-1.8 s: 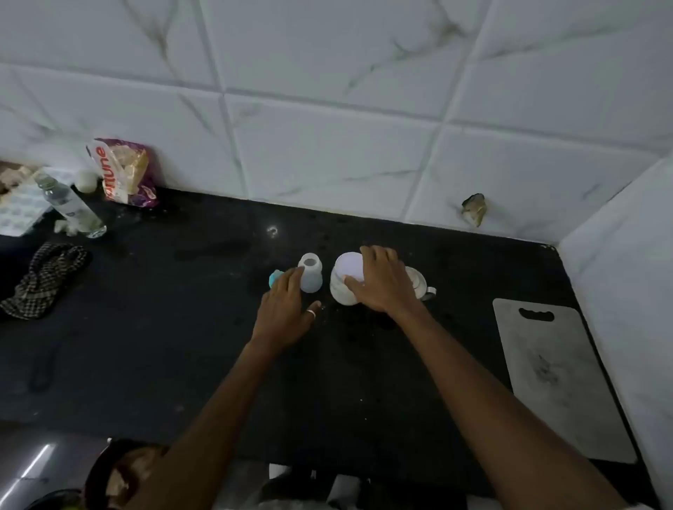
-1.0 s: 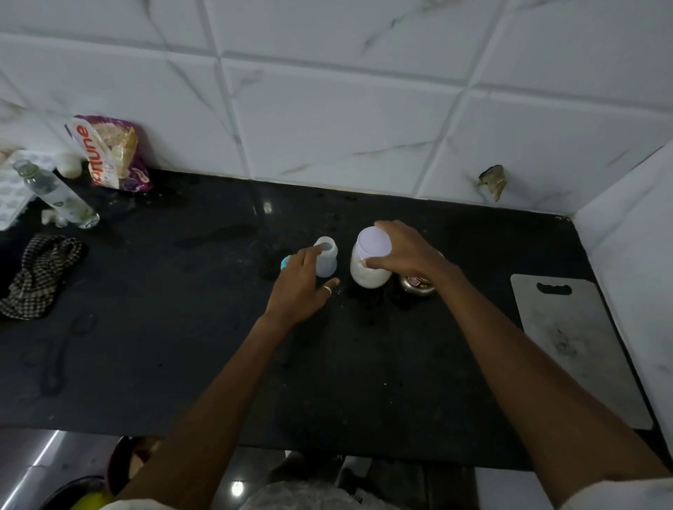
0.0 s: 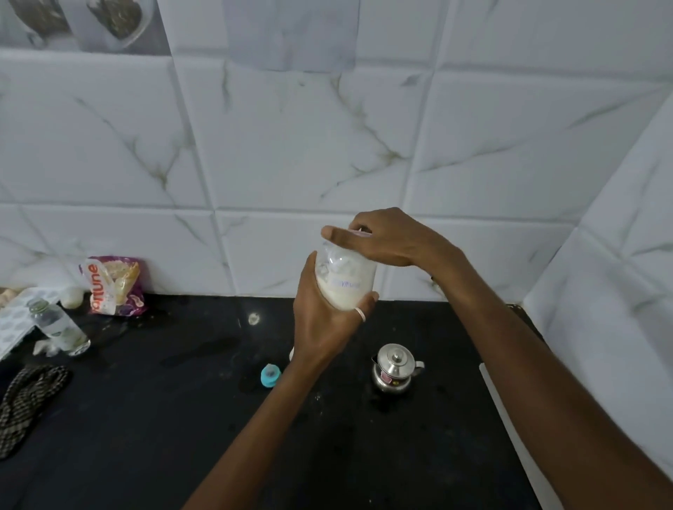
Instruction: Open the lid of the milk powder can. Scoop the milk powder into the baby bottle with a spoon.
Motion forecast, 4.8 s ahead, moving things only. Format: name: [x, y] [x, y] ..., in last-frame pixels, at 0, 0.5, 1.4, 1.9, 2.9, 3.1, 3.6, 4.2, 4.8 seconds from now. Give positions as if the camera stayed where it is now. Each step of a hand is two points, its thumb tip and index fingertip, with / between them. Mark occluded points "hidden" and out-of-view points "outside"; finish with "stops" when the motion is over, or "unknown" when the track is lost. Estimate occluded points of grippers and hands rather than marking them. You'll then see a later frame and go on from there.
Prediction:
clear jar of milk powder: [345, 276] [348, 273] [343, 268] [341, 270] [338, 265] [338, 265] [342, 268] [335, 276] [352, 366]
round lavender jar lid: [352, 234] [347, 229] [346, 228] [342, 229] [337, 225] [340, 220] [343, 222] [389, 285] [394, 396]
left hand: [377, 294]/[334, 251] [379, 295]/[343, 261] [368, 292]/[329, 246] [366, 295]/[328, 252] [364, 289]/[326, 249] [366, 287]/[328, 247] [369, 292]/[329, 246] [359, 303]/[331, 262] [373, 397]/[344, 356]
right hand: [324, 228]/[358, 251] [327, 227]/[374, 240] [341, 230]/[330, 217] [336, 234]/[329, 216] [333, 220]/[343, 201] [316, 223]/[353, 205] [320, 231]/[345, 201] [375, 296]/[395, 256] [380, 412]/[400, 382]

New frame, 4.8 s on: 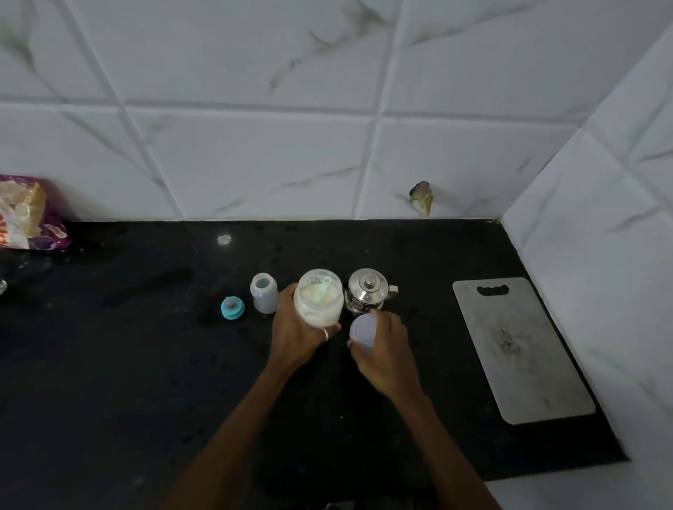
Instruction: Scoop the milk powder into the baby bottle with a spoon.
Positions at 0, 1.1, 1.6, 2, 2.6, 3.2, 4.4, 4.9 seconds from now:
round lavender jar lid: [365, 330] [362, 353] stops
small pale green scoop: [322, 288] [322, 288] [316, 289] [315, 290] [324, 287] [323, 293] [334, 274] [331, 275]
left hand: [343, 329]/[310, 288] [335, 327]/[308, 293] [323, 319]/[305, 287] [323, 312]/[300, 276] [319, 319]/[294, 274] [319, 317]/[296, 272] [338, 320]/[308, 284] [309, 338]/[278, 312]
right hand: [350, 343]/[371, 311] [347, 311]/[349, 298] [329, 289]/[317, 277] [342, 293]/[330, 290] [346, 306]/[337, 309] [337, 292]/[330, 288] [357, 279]/[353, 271] [354, 281]/[350, 272]

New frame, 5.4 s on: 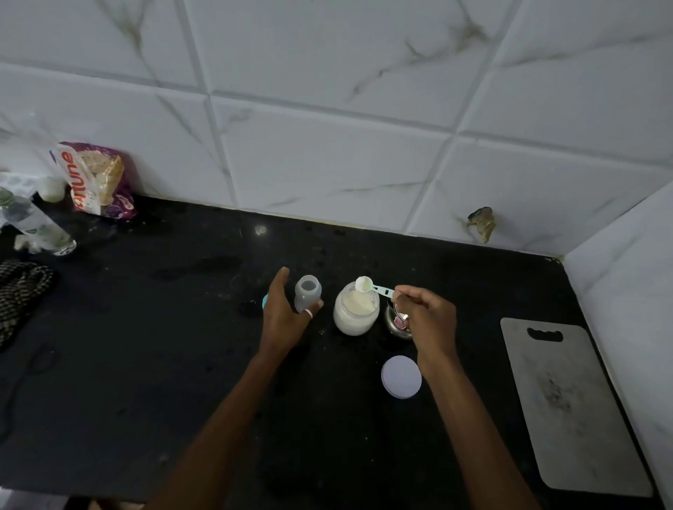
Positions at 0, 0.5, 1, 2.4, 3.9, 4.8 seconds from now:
small pale green scoop: [373, 287] [376, 279] [377, 104] [341, 129] [362, 137] [384, 270]
translucent baby bottle: [307, 293] [304, 283] [314, 171] [315, 164] [320, 176] [305, 210]
left hand: [318, 307]/[284, 272] [315, 298]/[303, 275] [335, 188]/[305, 147] [339, 182]/[302, 139] [340, 190]/[305, 150] [324, 218]/[287, 184]
right hand: [396, 297]/[395, 287] [402, 291]/[402, 281] [423, 127]/[418, 114] [381, 133]/[371, 124] [405, 150]/[403, 142] [411, 270]/[403, 266]

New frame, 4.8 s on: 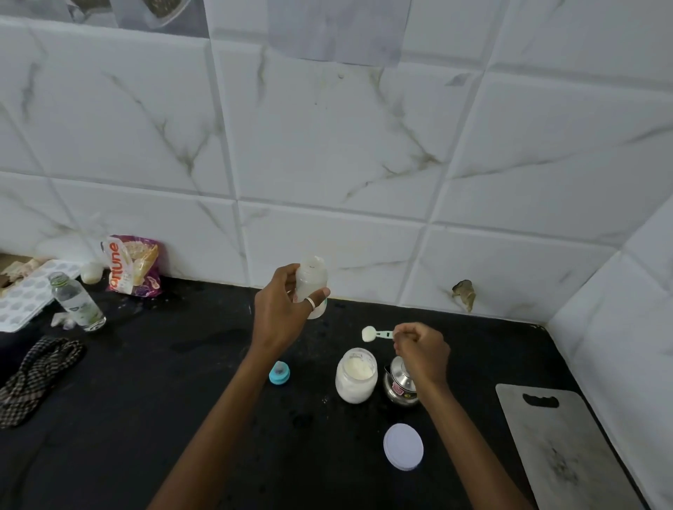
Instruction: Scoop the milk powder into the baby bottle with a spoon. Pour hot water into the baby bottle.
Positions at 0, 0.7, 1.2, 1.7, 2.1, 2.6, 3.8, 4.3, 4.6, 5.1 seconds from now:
small pale green scoop: [377, 334] [355, 365] [362, 366] stops
translucent baby bottle: [311, 285] [310, 306] [334, 308] [356, 322] [353, 338] [348, 338] [304, 253] [294, 260] [303, 257] [303, 258]
small steel kettle: [402, 382] [402, 382] [402, 382] [402, 382] [410, 379] [413, 374] [366, 255] [342, 246] [347, 234] [347, 232]
left hand: [326, 291]/[297, 265] [322, 315]/[299, 289] [347, 317]/[321, 290] [370, 333]/[346, 302] [366, 348]/[341, 319] [363, 350]/[333, 320] [316, 263]/[296, 231] [305, 269]/[287, 236] [315, 267]/[295, 233] [318, 268]/[295, 234]
right hand: [401, 335]/[394, 331] [368, 361]/[357, 360] [418, 340]/[415, 343] [428, 368]/[429, 391] [423, 368]/[423, 383] [424, 357]/[416, 369] [412, 229]/[408, 238] [388, 212]/[383, 218] [387, 193]/[385, 203] [377, 188]/[387, 198]

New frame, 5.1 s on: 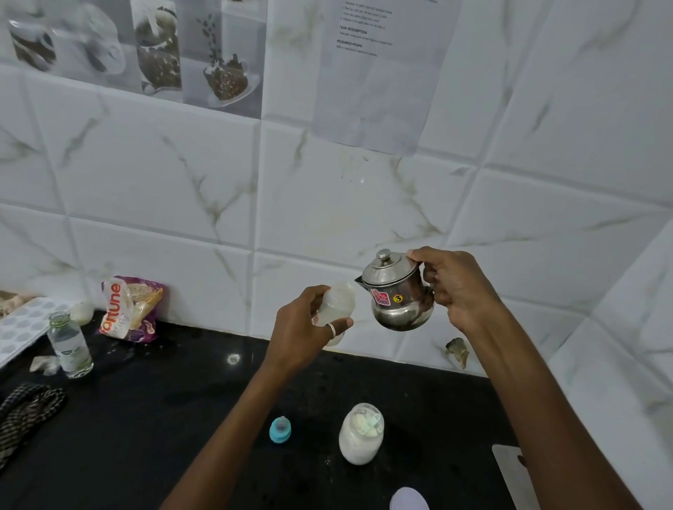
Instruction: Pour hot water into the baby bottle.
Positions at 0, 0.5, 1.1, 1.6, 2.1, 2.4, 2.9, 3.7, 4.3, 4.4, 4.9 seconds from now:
right hand: [411, 254]/[422, 264] [407, 251]/[417, 259] [403, 250]/[410, 256] [399, 250]/[402, 255] [396, 248]/[403, 255] [395, 246]/[403, 253] [393, 247]/[400, 253] [392, 246]/[392, 252] stops

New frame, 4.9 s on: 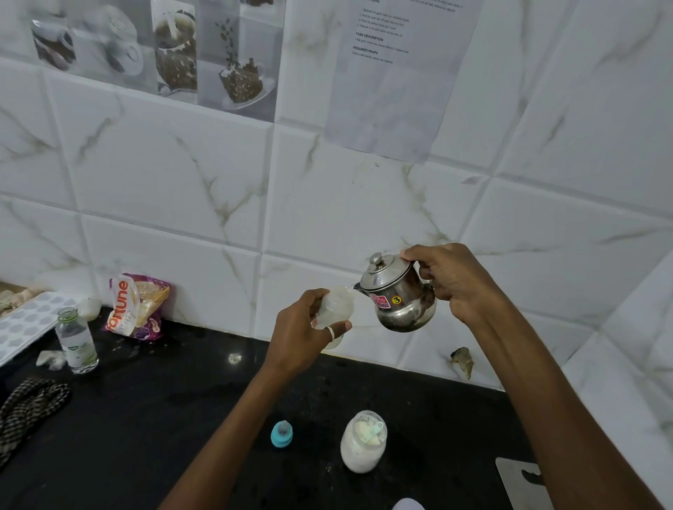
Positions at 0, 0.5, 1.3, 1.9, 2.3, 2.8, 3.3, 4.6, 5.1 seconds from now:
translucent baby bottle: [334, 313] [333, 316] [328, 320] [328, 318] [330, 315] [332, 315] [335, 314] [381, 370] [378, 400]
small steel kettle: [397, 292] [397, 291] [396, 290] [396, 289] [395, 293] [395, 296] [396, 298] [443, 386] [428, 436]
left hand: [348, 324]/[327, 291] [346, 325]/[324, 293] [341, 330]/[320, 298] [341, 328]/[320, 296] [343, 326]/[323, 295] [345, 326]/[324, 294] [348, 325]/[326, 293] [396, 382]/[371, 350] [390, 413]/[373, 383]
right hand: [403, 253]/[404, 262] [404, 252]/[408, 258] [400, 250]/[405, 257] [400, 250]/[410, 258] [400, 254]/[405, 261] [399, 256]/[404, 265] [403, 260]/[407, 268] [463, 370]/[469, 379] [443, 423]/[437, 421]

